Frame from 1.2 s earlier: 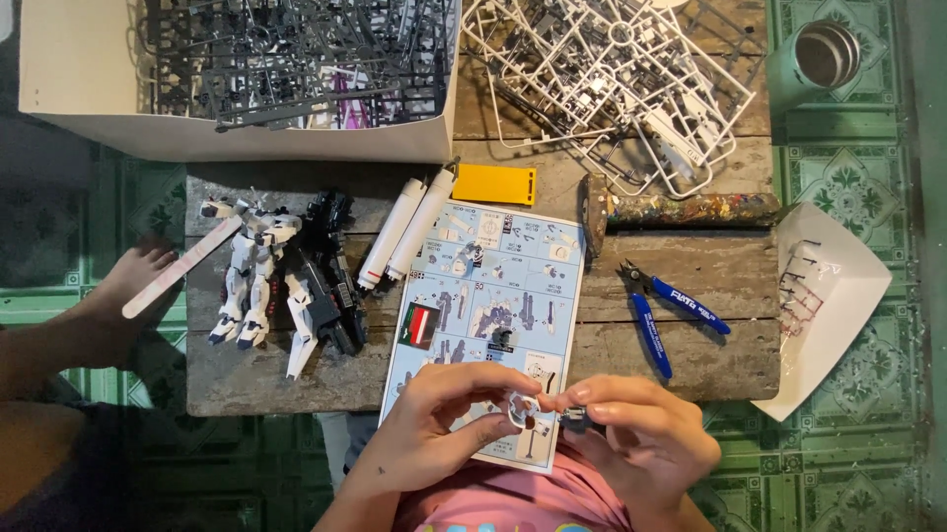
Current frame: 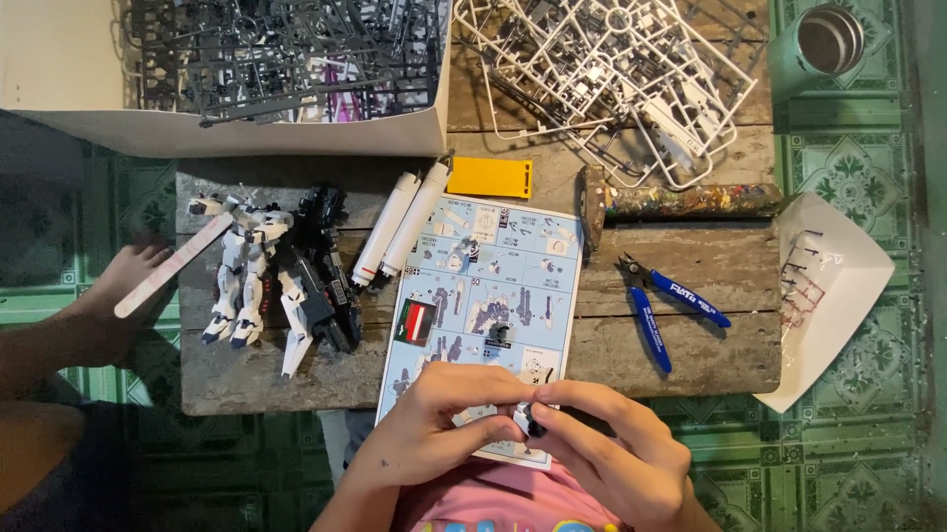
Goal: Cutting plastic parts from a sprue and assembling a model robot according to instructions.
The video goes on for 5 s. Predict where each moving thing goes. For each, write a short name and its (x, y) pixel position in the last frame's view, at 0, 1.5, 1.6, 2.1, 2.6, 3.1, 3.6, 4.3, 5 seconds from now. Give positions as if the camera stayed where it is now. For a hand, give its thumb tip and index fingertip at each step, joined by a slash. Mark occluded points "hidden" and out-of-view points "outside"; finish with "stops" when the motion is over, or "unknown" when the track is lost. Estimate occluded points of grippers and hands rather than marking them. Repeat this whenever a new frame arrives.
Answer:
small white armor piece: (522, 417) (520, 401) (521, 402) (525, 410) (538, 410) (516, 403) (518, 408) (492, 361) (470, 323)
small dark gray model part: (536, 426) (526, 406) (527, 407) (528, 413) (542, 419) (525, 409) (526, 401) hidden hidden
small black model subassembly: (499, 337) (499, 337) (499, 337) (499, 337) (499, 337) (499, 337) (499, 337) (515, 340) (518, 336)
left hand: (526, 428)/(548, 401) (539, 418)/(550, 385) (535, 420)/(548, 391) (536, 420)/(553, 390) (538, 428)/(552, 386) (521, 421)/(529, 380) (516, 418)/(521, 390) (500, 347)/(510, 323) (498, 344)/(504, 335)
right hand: (537, 432)/(539, 407) (534, 416)/(538, 399) (531, 412)/(536, 401) (542, 418)/(555, 399) (549, 418)/(558, 409) (520, 417)/(528, 397) (529, 413)/(534, 394) (527, 348)/(516, 327) (526, 345)/(518, 322)

